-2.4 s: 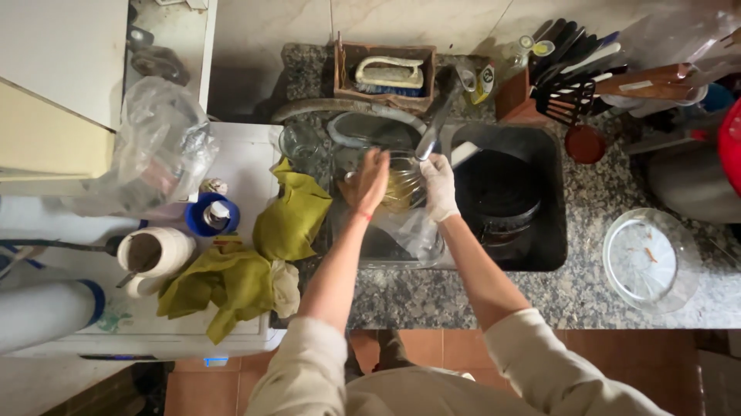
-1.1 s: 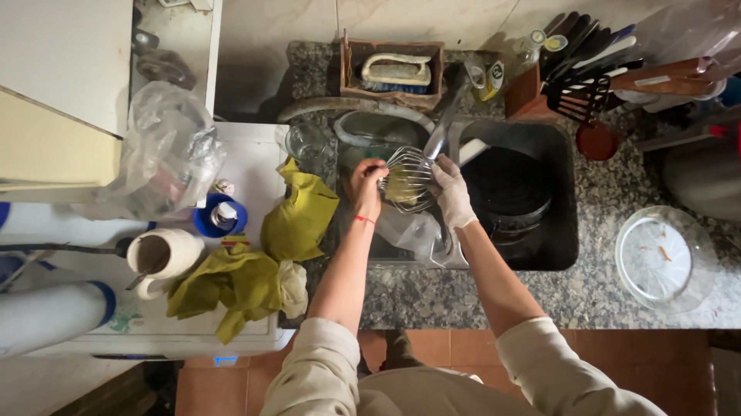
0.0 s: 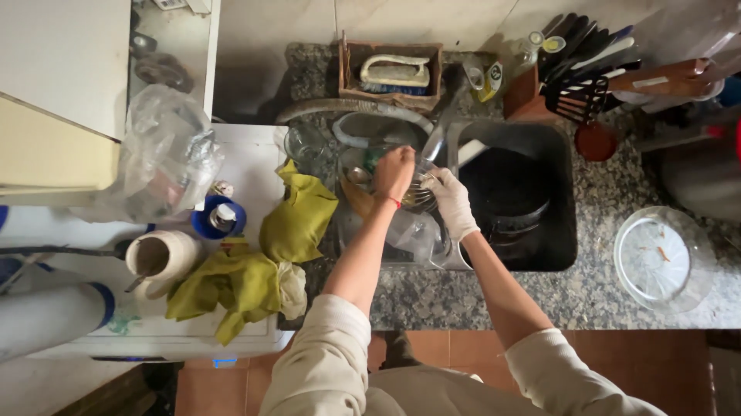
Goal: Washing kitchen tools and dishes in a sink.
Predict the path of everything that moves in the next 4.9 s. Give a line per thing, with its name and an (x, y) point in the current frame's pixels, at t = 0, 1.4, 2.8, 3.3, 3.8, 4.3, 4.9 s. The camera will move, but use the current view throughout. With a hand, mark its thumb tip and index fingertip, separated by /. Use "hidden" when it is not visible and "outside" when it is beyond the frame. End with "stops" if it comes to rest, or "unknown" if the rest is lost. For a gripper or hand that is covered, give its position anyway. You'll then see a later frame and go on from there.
wire whisk attachment: (418, 188) (441, 182) (422, 187) (511, 162) (510, 149) (512, 141) (512, 141)
clear drinking glass: (307, 144) (307, 144) (307, 144) (307, 144) (302, 131) (371, 162) (392, 171)
yellow sponge: (397, 182) (397, 182) (397, 182) (397, 182) (397, 182) (404, 175) (412, 165)
left hand: (402, 143)/(406, 147) (425, 149)/(425, 149) (412, 161)/(412, 165) (335, 174)/(314, 172) (323, 138)/(283, 126) (390, 181)/(361, 154) (396, 194)/(392, 158)
right hand: (426, 181)/(424, 179) (466, 181)/(467, 180) (447, 179)/(447, 177) (537, 162)/(537, 165) (527, 137)/(542, 135) (378, 196)/(366, 169) (409, 181)/(406, 158)

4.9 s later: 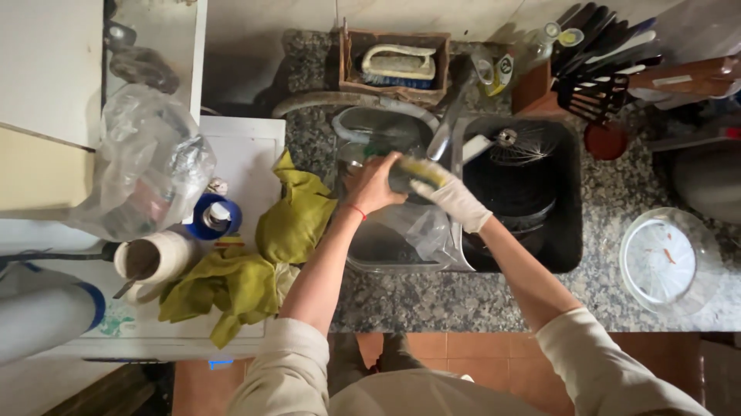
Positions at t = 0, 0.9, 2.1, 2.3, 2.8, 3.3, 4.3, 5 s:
clear drinking glass: (399, 176) (402, 180) (414, 178) (417, 177) (420, 166) (416, 169) (418, 202) (626, 187)
yellow sponge: (421, 172) (431, 173) (438, 225) (421, 216) stops
clear piping bag with brown filling: (417, 230) (417, 230) (417, 230) (417, 230) (417, 230) (417, 230) (417, 230) (405, 259)
left hand: (402, 197)/(399, 160) (412, 202)/(407, 163) (398, 145)/(405, 142) (398, 151)/(416, 151) (401, 151)/(421, 154) (390, 162)/(409, 171) (414, 209)/(413, 180) (402, 256)/(399, 240)
right hand: (416, 186)/(414, 161) (404, 175)/(411, 165) (426, 193)/(425, 187) (456, 163)/(456, 161) (479, 113)/(473, 117) (421, 177)/(419, 174) (424, 186)/(416, 188) (651, 181)/(656, 193)

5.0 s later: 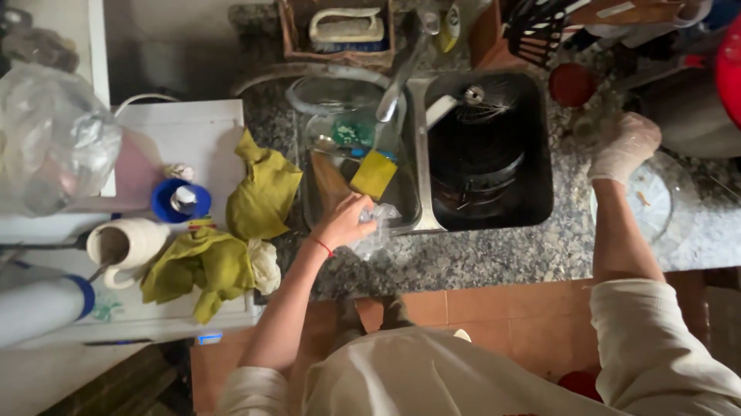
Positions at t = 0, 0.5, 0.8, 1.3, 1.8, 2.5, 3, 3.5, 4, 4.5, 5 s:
clear drinking glass: (594, 125) (602, 104) stops
metal spoon: hidden hidden hidden hidden (380, 140) (381, 133) (392, 142) (372, 139) (377, 129) (389, 133) (390, 129)
clear piping bag with brown filling: (353, 214) (343, 211) (347, 221) (346, 218) (370, 202) stops
left hand: (374, 221)/(370, 206) (364, 201)/(354, 209) (369, 205)/(368, 209) (387, 224)/(374, 207) (378, 160)/(381, 172) (381, 147)/(395, 153) (390, 153)/(396, 167) (374, 149)/(378, 164) (368, 149)/(368, 159) (379, 140)/(379, 138) (377, 143)/(381, 149)
right hand: (625, 116)/(630, 128) (419, 137)/(406, 123) (380, 152)/(377, 145) (364, 160)/(360, 149) (389, 127)/(391, 125) (380, 145)/(372, 131) (387, 115)/(389, 127) (372, 126)/(369, 121) (386, 113)/(378, 126) (392, 117)/(395, 111) (400, 115)/(393, 112)

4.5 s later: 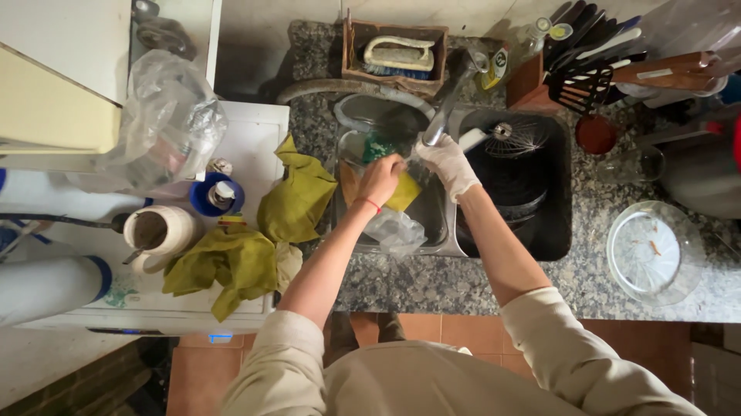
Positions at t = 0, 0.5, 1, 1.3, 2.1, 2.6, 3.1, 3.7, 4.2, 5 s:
metal spoon: (412, 157) (412, 153) (411, 152) (412, 154) (420, 153) (447, 146) hidden hidden hidden hidden
left hand: (401, 163)/(401, 161) (398, 165)/(401, 172) (399, 166)/(403, 174) (398, 167)/(399, 174) (401, 164)/(401, 162) (430, 151)/(429, 158) (405, 180)/(400, 184) (388, 172)/(383, 177) (381, 173)/(377, 177) (394, 204)/(392, 205)
right hand: (417, 143)/(421, 138) (424, 142)/(418, 138) (423, 142)/(419, 142) (423, 141)/(420, 144) (430, 149)/(429, 140) (448, 138)/(458, 140) outside (505, 67)/(549, 58) (478, 58)/(488, 54) (387, 188)/(409, 181)

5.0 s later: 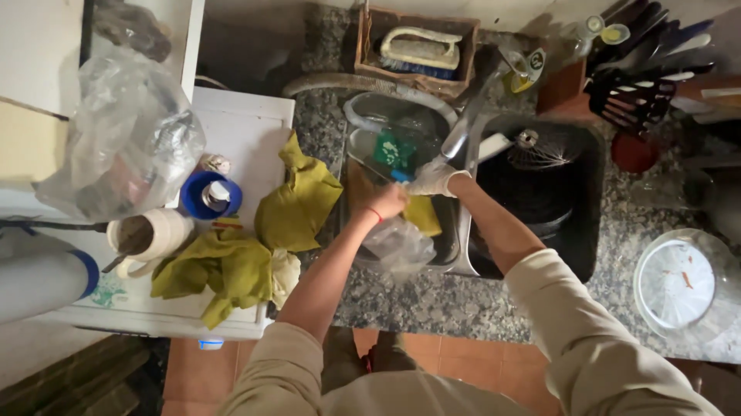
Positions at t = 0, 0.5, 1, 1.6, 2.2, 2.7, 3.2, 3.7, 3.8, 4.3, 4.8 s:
blue-handled metal ladle: (397, 174) (453, 192) (480, 201) (481, 197) (492, 200) (487, 206) (441, 166) (431, 158) (445, 164) (482, 181) (651, 169)
left hand: (408, 203)/(405, 204) (438, 145)/(445, 147) (451, 143)/(459, 146) (448, 146)/(461, 146) (430, 147)/(451, 154) (440, 161)/(441, 155) (395, 142)/(400, 142) (416, 146)/(417, 145) (419, 145)/(420, 144) (428, 146)/(429, 144) (419, 170)/(408, 165)
right hand: (403, 188)/(425, 182) (459, 213)/(486, 224) (485, 222)/(514, 231) (488, 219)/(514, 223) (513, 222)/(509, 222) (519, 216)/(511, 222) (483, 167)/(469, 166) (466, 165)/(459, 163) (480, 173)/(472, 171) (516, 193)/(508, 189) (662, 198)/(670, 181)

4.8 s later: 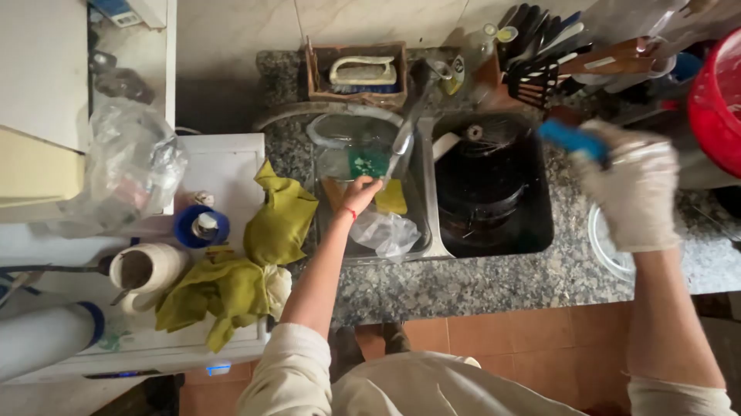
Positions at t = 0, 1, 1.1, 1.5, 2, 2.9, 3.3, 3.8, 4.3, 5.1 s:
blue-handled metal ladle: (542, 127) (503, 106) (503, 109) (499, 122) (545, 59) (533, 51) stops
clear piping bag with brown filling: (373, 228) (373, 228) (373, 228) (373, 228) (373, 228) (373, 228) (366, 226) (353, 231) (364, 215) (364, 215)
left hand: (381, 181)/(371, 179) (374, 189)/(372, 184) (374, 189)/(371, 184) (374, 190)/(373, 186) (379, 190)/(379, 185) (366, 185)/(363, 181) (380, 237)/(378, 241) (373, 232)/(369, 225) (376, 183)/(382, 189) (391, 165)/(400, 163)
right hand: (572, 153)/(575, 138) (514, 102)/(512, 104) (514, 105)/(511, 99) (509, 99)/(503, 106) (554, 58)/(551, 60) (580, 71)/(580, 64) (399, 177)/(399, 168) (386, 190)/(388, 176) (394, 175)/(404, 171) (400, 173)/(403, 168)

